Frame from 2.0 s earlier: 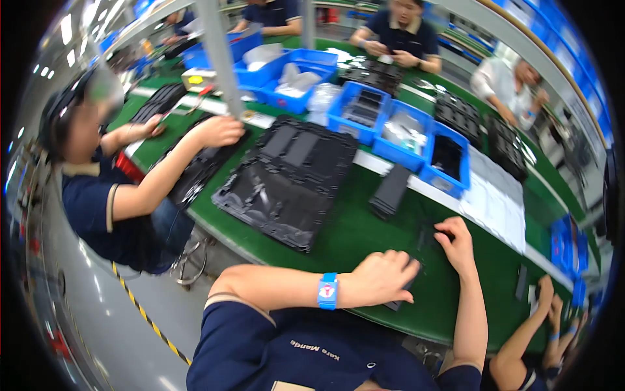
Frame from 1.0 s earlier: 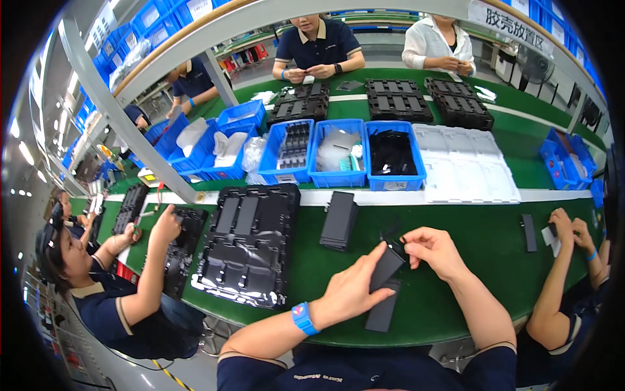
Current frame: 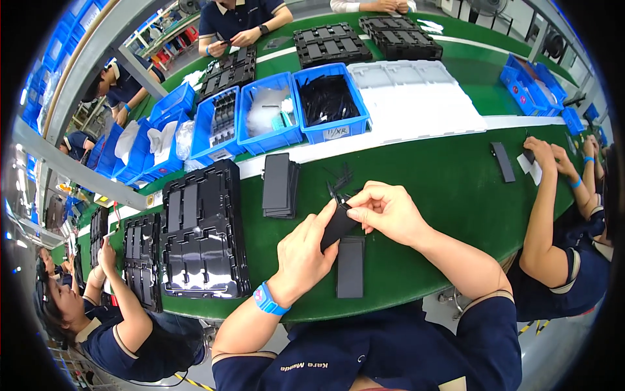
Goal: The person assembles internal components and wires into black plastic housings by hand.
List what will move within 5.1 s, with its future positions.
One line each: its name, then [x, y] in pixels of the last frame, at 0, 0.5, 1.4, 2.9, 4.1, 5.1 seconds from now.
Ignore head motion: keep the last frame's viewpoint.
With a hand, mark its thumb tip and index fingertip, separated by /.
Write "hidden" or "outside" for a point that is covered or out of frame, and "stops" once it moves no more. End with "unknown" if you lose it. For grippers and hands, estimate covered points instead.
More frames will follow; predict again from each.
flat black rectangular battery: [337, 225] [335, 216] [334, 222] [211, 189] [203, 201] [203, 201]
flat black rectangular battery: [276, 182] [276, 182] [276, 182] [276, 182] [276, 182] [372, 229]
left hand: [332, 242]/[333, 200] [328, 235]/[328, 193] [335, 239]/[330, 194] [228, 189]/[210, 185] [269, 172]/[258, 163] [365, 237]/[368, 205]
right hand: [349, 211]/[347, 208] [354, 195]/[348, 192] [346, 202]/[339, 199] [375, 176]/[374, 167] [384, 179]/[387, 173] [395, 151]/[392, 147]

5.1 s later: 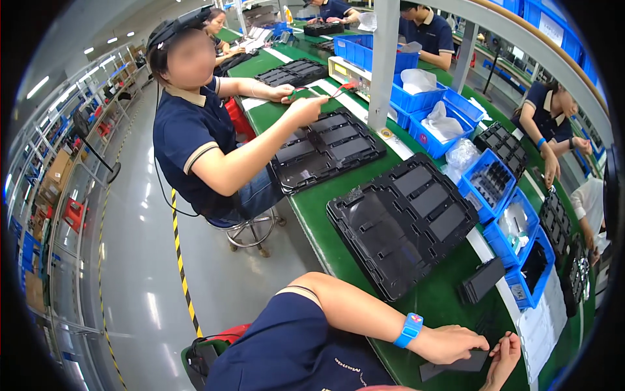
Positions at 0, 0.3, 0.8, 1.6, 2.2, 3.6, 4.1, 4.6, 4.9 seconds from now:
flat black rectangular battery: [467, 361] [473, 343] [473, 340] [471, 342] [473, 344] [474, 333] [469, 328] [422, 229] [358, 200]
left hand: [456, 358]/[480, 347] [459, 351]/[486, 327] [455, 343]/[490, 323] [455, 345]/[489, 332] [457, 346]/[495, 333] [455, 339]/[500, 308] [457, 341]/[494, 311] [414, 246]/[425, 207] [359, 211]/[353, 182]
right hand: [506, 336]/[507, 332] [497, 344]/[496, 338] [487, 340]/[486, 337] [484, 342]/[483, 342] [488, 342]/[484, 343] [487, 334]/[479, 331] [490, 329]/[484, 324] [484, 336]/[492, 328] [482, 340]/[490, 332]

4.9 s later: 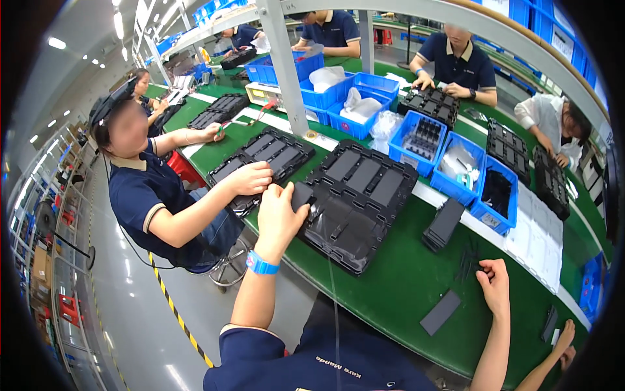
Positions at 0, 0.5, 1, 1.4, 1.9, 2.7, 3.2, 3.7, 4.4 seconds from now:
flat black rectangular battery: [299, 197] [312, 193] [309, 199] stops
flat black rectangular battery: [440, 312] [440, 312] [440, 312] [440, 312] [439, 315] [467, 280] [458, 272] [459, 276] [450, 251]
thin black plastic strip: hidden hidden hidden hidden hidden [487, 265] [474, 266] [468, 270] hidden
left hand: [305, 207]/[291, 184] [316, 203]/[310, 190] [248, 172]/[210, 150] [331, 217]/[312, 177] [445, 329]/[459, 288] [456, 281]/[472, 258] [443, 285]/[464, 253] [444, 286]/[471, 261] [434, 264]/[455, 226]
right hand: [479, 276]/[482, 266] [477, 278]/[482, 263] [479, 279]/[483, 273] [480, 279]/[488, 272] [491, 268]/[492, 272] [489, 266]/[487, 263] [478, 271]/[475, 266] [468, 274]/[466, 270] [468, 278]/[478, 263]

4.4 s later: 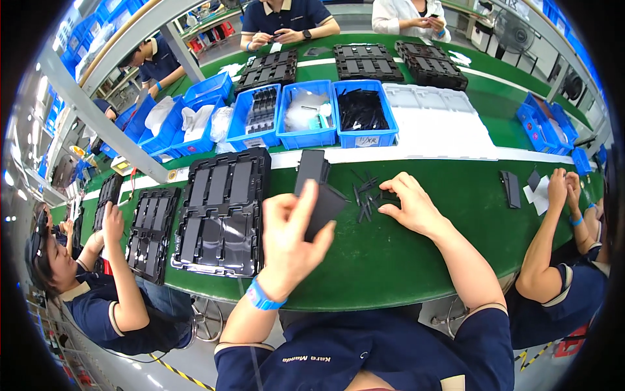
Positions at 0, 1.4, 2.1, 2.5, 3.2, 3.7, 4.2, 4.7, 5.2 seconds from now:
flat black rectangular battery: [321, 208] hidden [211, 236] stops
flat black rectangular battery: [512, 190] [512, 190] [493, 193] [404, 244] [367, 258] [369, 240] [362, 217] [362, 222] [352, 210]
left hand: [324, 225]/[310, 182] [257, 230]/[245, 209] [387, 261]/[392, 249] [389, 267]/[392, 240] [368, 260]/[377, 224] [363, 243]/[362, 206] [350, 224]/[356, 198] [356, 240]/[364, 202] [349, 227]/[348, 186]
right hand: [384, 207]/[386, 188] [527, 157]/[529, 155] [497, 186]/[497, 188] [427, 256]/[428, 254] [376, 201]/[372, 201] [378, 199]/[374, 198] [373, 206]/[369, 206] [373, 211]/[369, 209] [388, 184]/[380, 181]

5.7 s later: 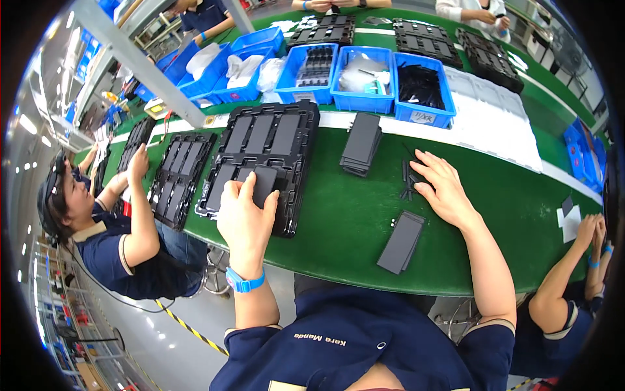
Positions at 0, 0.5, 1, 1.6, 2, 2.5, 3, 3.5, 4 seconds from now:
flat black rectangular battery: [399, 243] [399, 243] [399, 243] [403, 238] [396, 190] [402, 194] [404, 195] [384, 188] [346, 200]
thin black plastic strip: hidden hidden hidden [441, 172] [428, 168] [409, 187] [409, 189] hidden hidden
left hand: [275, 194]/[253, 177] [278, 189]/[262, 178] [323, 186]/[310, 165] [404, 251]/[422, 218] [389, 209]/[392, 174] [387, 219]/[398, 179] [387, 221]/[403, 182] [368, 214]/[374, 177] [407, 265]/[416, 217]
right hand: [417, 187]/[412, 164] [425, 187]/[423, 163] [437, 186]/[443, 184] [437, 175]/[434, 170] [431, 173]/[427, 172] [410, 194]/[410, 192] [409, 196]/[409, 193] [435, 169]/[430, 164] [416, 195]/[420, 191]

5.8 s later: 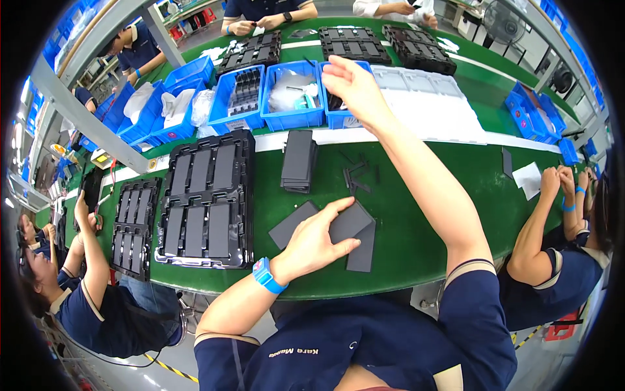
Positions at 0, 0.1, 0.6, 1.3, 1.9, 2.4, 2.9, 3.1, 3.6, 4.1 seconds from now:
flat black rectangular battery: [350, 222] [340, 214] [333, 208] [329, 203] [337, 208] [336, 208] [336, 207] [317, 203] [293, 223] [285, 228]
thin black plastic strip: hidden hidden hidden hidden hidden hidden hidden hidden [351, 191] [356, 175]
left hand: [356, 244]/[351, 198] [349, 237]/[339, 191] [339, 228]/[327, 184] [334, 221]/[320, 177] [336, 225]/[337, 183] [334, 226]/[336, 184] [333, 224]/[333, 183] [318, 219]/[313, 177] [296, 238]/[284, 202] [372, 257]/[363, 212]
right hand: [324, 83]/[325, 66] [337, 111]/[333, 99] [362, 188]/[367, 180] [367, 177]/[366, 174] [349, 192]/[346, 192] [348, 194]/[345, 194] [351, 189]/[343, 190] [357, 180]/[349, 178] [358, 196]/[356, 187] [361, 179]/[365, 177]

